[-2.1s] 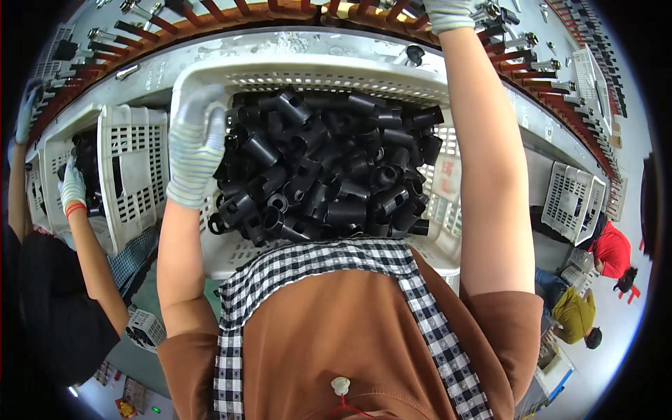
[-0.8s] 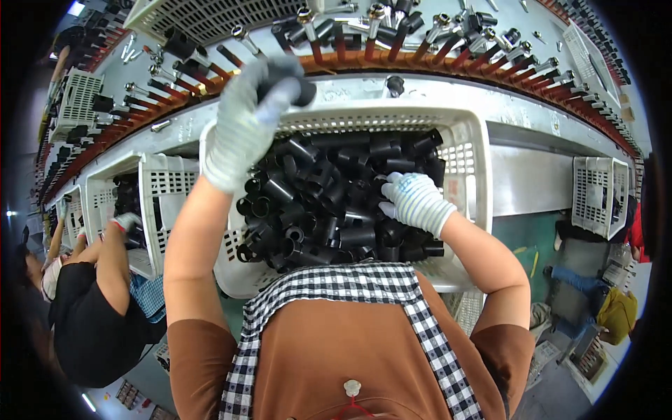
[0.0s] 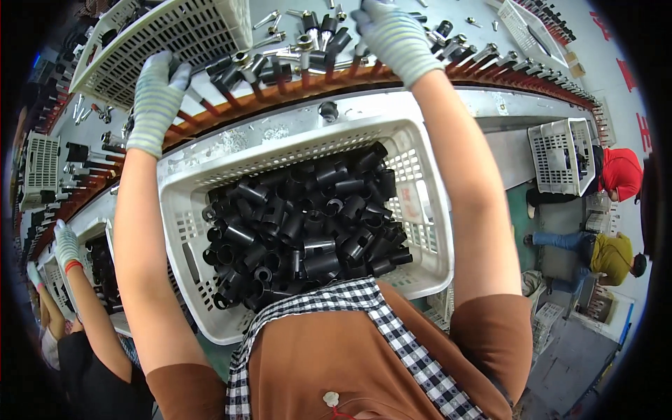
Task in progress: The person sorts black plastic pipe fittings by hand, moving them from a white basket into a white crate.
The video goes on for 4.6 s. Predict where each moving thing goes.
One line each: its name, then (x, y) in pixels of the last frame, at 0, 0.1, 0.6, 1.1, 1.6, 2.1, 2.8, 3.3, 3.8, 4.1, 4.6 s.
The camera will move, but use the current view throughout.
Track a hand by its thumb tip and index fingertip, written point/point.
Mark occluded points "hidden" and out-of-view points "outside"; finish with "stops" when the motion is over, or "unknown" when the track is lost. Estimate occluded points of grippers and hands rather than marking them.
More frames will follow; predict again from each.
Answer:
white plastic basket of black fittings: (304, 223) (304, 223) (304, 225) (295, 228) (309, 213) (308, 208) (320, 207) (312, 211) stops
black plastic pipe fitting: (171, 69) (158, 77) (111, 137) (111, 137) (111, 137) (111, 137) hidden hidden hidden hidden hidden
handful of black pipe fittings: (368, 10) (351, 7) (447, 28) (366, 44) hidden hidden hidden hidden hidden hidden hidden
black plastic pipe fitting: hidden hidden hidden hidden hidden hidden hidden hidden (263, 192) (237, 144) (148, 91)
handful of black pipe fittings: hidden hidden hidden hidden hidden hidden hidden hidden hidden (332, 189) (304, 104)
left hand: (187, 64)/(176, 62) (168, 75)/(154, 65) (167, 246)/(156, 236) (190, 254)/(188, 247) (200, 219)/(190, 196) (204, 218)/(197, 202) (216, 215)/(205, 195) (205, 216)/(192, 191) (252, 209)/(266, 198) (240, 154)/(232, 145) (157, 84)/(149, 83)
right hand: (367, 10)/(373, 11) (339, 15)/(347, 9) outside (376, 67)/(385, 40) (422, 164)/(427, 140) (419, 156)/(421, 133) (432, 159)/(436, 137) (431, 166)/(435, 141) (321, 166)/(319, 154) (329, 193)/(327, 180) (309, 106)/(314, 104)

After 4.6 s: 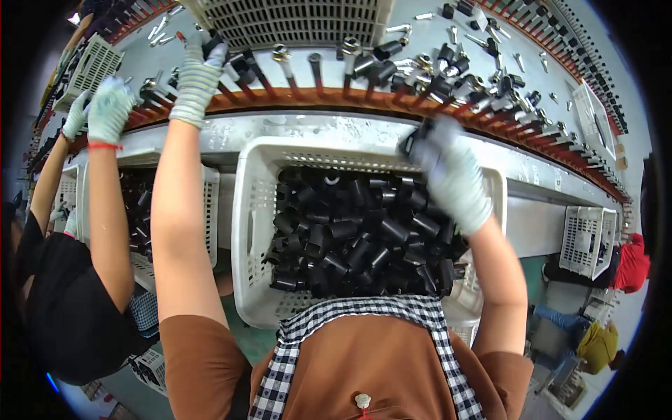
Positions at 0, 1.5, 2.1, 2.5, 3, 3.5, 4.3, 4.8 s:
black plastic pipe fitting: (213, 46) (191, 58) (191, 58) (191, 58) hidden hidden hidden hidden
black plastic pipe fitting: hidden hidden (360, 219) (443, 45) (340, 26) (251, 41) (175, 77) (175, 77)
handful of black pipe fittings: hidden hidden (365, 195) (413, 186) (526, 81) (474, 47) hidden hidden
left hand: (228, 43)/(217, 38) (330, 240)/(324, 218) (363, 233)/(351, 225) (438, 50)/(428, 41) (349, 32)/(332, 24) (264, 28)/(239, 17) (289, 141)/(264, 111) (319, 203)/(334, 193)
right hand: (423, 148)/(428, 146) (382, 216)/(386, 201) (354, 197)/(357, 188) (422, 196)/(428, 189) (528, 77)/(541, 65) (465, 51)/(474, 47) (538, 59)/(545, 60) (433, 190)/(427, 172)

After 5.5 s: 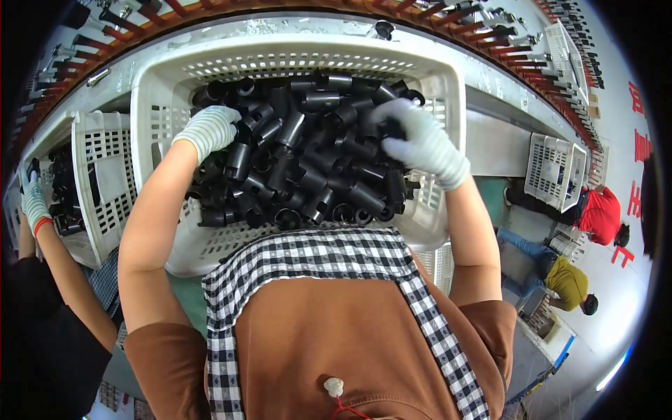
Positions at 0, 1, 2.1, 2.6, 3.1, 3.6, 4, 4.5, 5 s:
black plastic pipe fitting: (242, 128) outside hidden hidden hidden hidden hidden hidden hidden
handful of black pipe fittings: (388, 128) (392, 86) (565, 17) outside hidden hidden hidden hidden hidden
black plastic pipe fitting: hidden hidden hidden hidden hidden (214, 187) (239, 270) (205, 54) hidden
handful of black pipe fittings: hidden hidden hidden hidden (346, 118) (356, 136) (364, 143) (409, 95) (426, 111)
left hand: (229, 127)/(235, 119) outside (154, 87)/(138, 67) (261, 145)/(260, 122) (255, 166)/(254, 152) (253, 175)/(252, 166) (265, 270)/(281, 228) (248, 78)/(191, 95) outside
right hand: (387, 139)/(378, 119) (404, 93)/(405, 86) (553, 12)/(555, 14) (482, 18)/(512, 5) (342, 145)/(344, 115) (364, 147)/(361, 118) (364, 165)/(351, 134) (430, 99)/(396, 59) (442, 108)/(416, 63)

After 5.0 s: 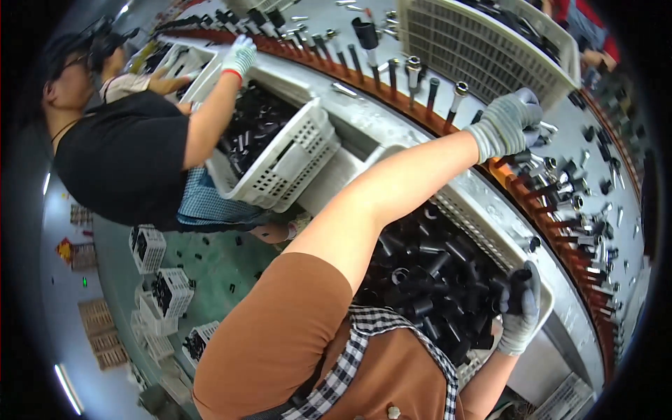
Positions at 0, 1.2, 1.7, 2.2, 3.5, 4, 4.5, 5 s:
black plastic pipe fitting: (527, 103) (382, 38) (382, 38) (382, 38) hidden hidden hidden hidden
black plastic pipe fitting: hidden hidden hidden (431, 224) (391, 43) (363, 48) stops
black plastic pipe fitting: hidden hidden hidden hidden hidden hidden (454, 251) (439, 231)
left hand: (537, 129)/(528, 115) (414, 152)/(413, 118) (438, 228)/(445, 223) (409, 232)/(419, 232) (399, 64)/(389, 36) (402, 142)/(402, 102) (428, 252)/(446, 259) (425, 237)/(423, 225)
right hand: (528, 290)/(528, 260) (514, 105)/(520, 108) (442, 59)/(440, 61) (449, 196)/(452, 181) (523, 121)/(530, 122) (607, 195)/(609, 189) (512, 245)/(521, 235) (512, 287)/(516, 286)

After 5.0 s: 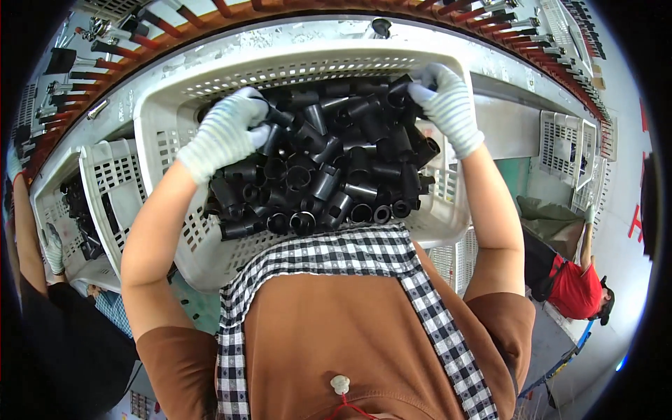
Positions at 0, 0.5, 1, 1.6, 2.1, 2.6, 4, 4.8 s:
black plastic pipe fitting: (271, 113) outside outside outside (76, 34) (76, 34) hidden hidden
handful of black pipe fittings: (405, 88) (385, 101) (385, 95) outside hidden hidden hidden hidden
handful of black pipe fittings: hidden hidden hidden hidden hidden hidden (324, 120) (277, 70)
left hand: (266, 130)/(254, 122) outside outside (174, 11)/outside (147, 167)/(162, 148) (157, 159)/(151, 139) outside (139, 40)/(106, 33)
right hand: (408, 89)/(413, 84) (367, 107)/(378, 101) (375, 108)/(380, 94) outside outside unknown

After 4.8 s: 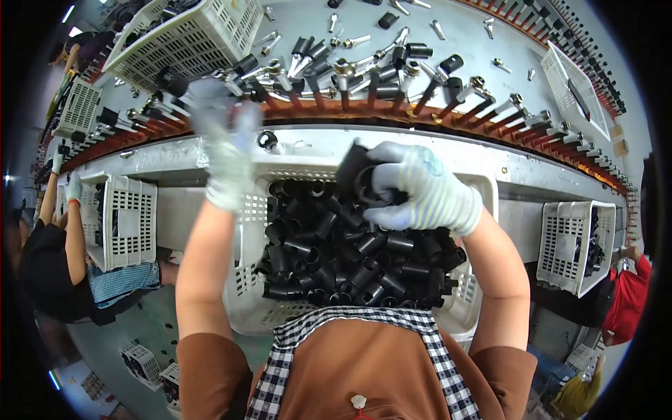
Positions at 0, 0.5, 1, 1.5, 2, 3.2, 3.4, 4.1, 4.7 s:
white plastic basket of black fittings: (359, 244) (359, 244) (359, 244) (359, 244) (359, 249) (364, 225) (367, 216) (338, 226) (325, 234)
handful of black pipe fittings: (362, 176) (499, 77) (420, 40) hidden hidden hidden hidden hidden hidden
black plastic pipe fitting: hidden (217, 44) (166, 73) (124, 138) hidden hidden hidden hidden hidden
left hand: (247, 107)/(217, 84) (236, 36)/(218, 36) (180, 61)/(163, 66) (149, 132)/(125, 130) (228, 208)/(213, 172) (223, 177)/(213, 153) (240, 173)/(230, 145) (216, 185)/(209, 156) (201, 190)/(194, 164)
right hand: (378, 217)/(395, 194) (496, 69)/(497, 61) (399, 53)/(410, 46) (524, 51)/(527, 36) (418, 32)/(415, 38) (484, 296)/(494, 245) (503, 264)/(500, 236) (462, 258)/(459, 237) (449, 239)/(464, 218)

